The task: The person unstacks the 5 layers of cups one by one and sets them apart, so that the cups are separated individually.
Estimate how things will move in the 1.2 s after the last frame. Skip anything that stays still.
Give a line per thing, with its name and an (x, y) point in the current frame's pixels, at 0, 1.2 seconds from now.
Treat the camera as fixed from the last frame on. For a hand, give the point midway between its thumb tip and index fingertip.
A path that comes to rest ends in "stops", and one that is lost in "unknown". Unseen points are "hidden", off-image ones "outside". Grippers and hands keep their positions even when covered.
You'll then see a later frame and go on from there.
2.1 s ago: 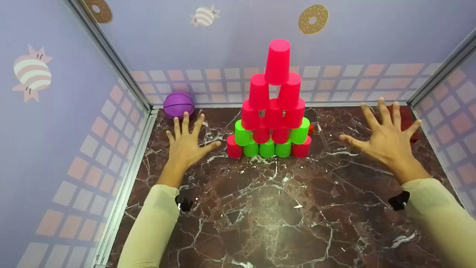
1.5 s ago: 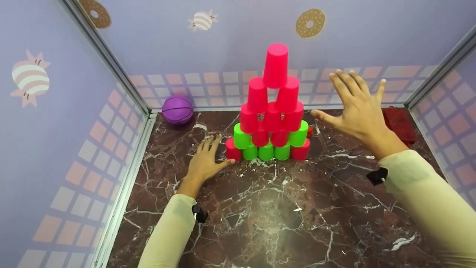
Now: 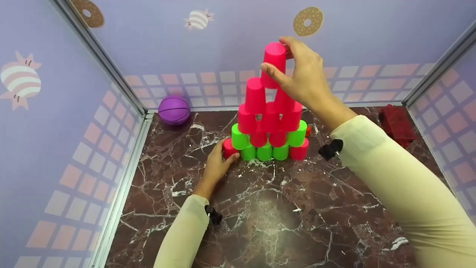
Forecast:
pink plastic cup: (273, 64) (282, 59)
right hand: (269, 50) (277, 46)

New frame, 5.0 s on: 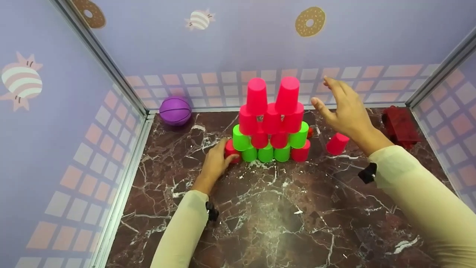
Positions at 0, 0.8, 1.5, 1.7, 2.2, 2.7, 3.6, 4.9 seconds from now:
pink plastic cup: (287, 95) (287, 94) (293, 90) (302, 88) (330, 84) (354, 93) (371, 124) (364, 143)
right hand: (315, 87) (285, 86) (290, 83) (299, 80) (328, 76) (351, 85) (367, 117) (358, 136)

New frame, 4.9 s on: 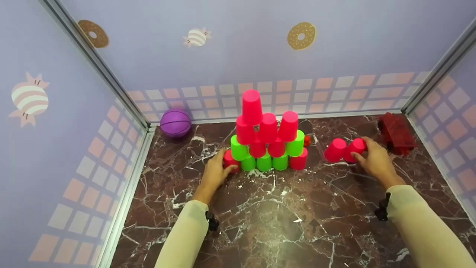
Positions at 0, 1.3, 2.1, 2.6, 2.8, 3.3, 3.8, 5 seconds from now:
right hand: (354, 144) (354, 130) (314, 106) (279, 100) (270, 100) (255, 100) (248, 98) (252, 96)

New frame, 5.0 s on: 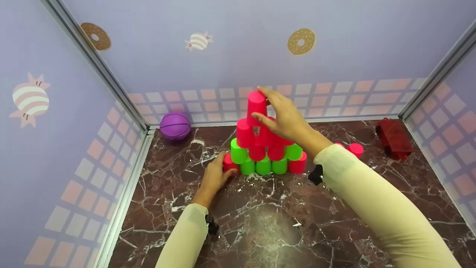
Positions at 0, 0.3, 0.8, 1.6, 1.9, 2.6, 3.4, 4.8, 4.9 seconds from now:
pink plastic cup: (257, 108) (265, 105) (282, 101) (320, 101) (336, 107) (371, 128) (382, 147) (384, 160) (384, 160)
right hand: (253, 99) (261, 96) (278, 93) (316, 92) (333, 99) (366, 120) (376, 141) (355, 117) (346, 114)

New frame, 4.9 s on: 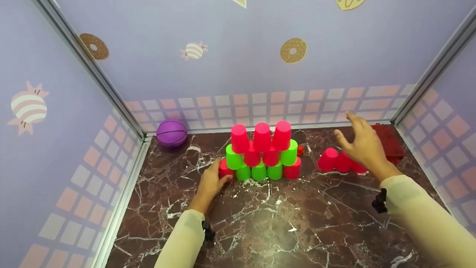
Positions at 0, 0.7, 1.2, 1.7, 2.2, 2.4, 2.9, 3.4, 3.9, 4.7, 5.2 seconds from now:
pink plastic cup: (281, 136) (281, 136) (281, 136) (282, 134) (282, 133) (287, 130) (307, 128) (327, 140) (336, 155) (331, 173) (330, 174)
right hand: (337, 119) (292, 118) (280, 123) (278, 125) (280, 124) (285, 121) (306, 120) (325, 131) (334, 147) (330, 166) (329, 168)

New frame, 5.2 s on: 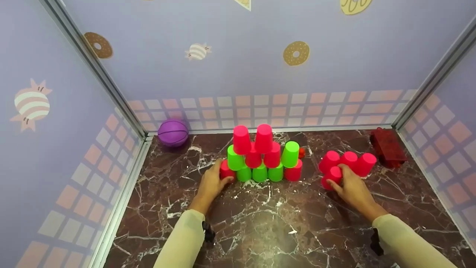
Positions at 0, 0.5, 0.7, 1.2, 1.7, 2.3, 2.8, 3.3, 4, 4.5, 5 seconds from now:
pink plastic cup: (263, 139) (263, 139) (263, 139) (263, 139) (263, 139) (263, 139) (263, 137) (265, 135) (280, 132) (298, 130) (318, 132)
right hand: (330, 172) (330, 163) (328, 155) (316, 137) (286, 129) (264, 129) (261, 129) (262, 127) (279, 123) (296, 122) (317, 123)

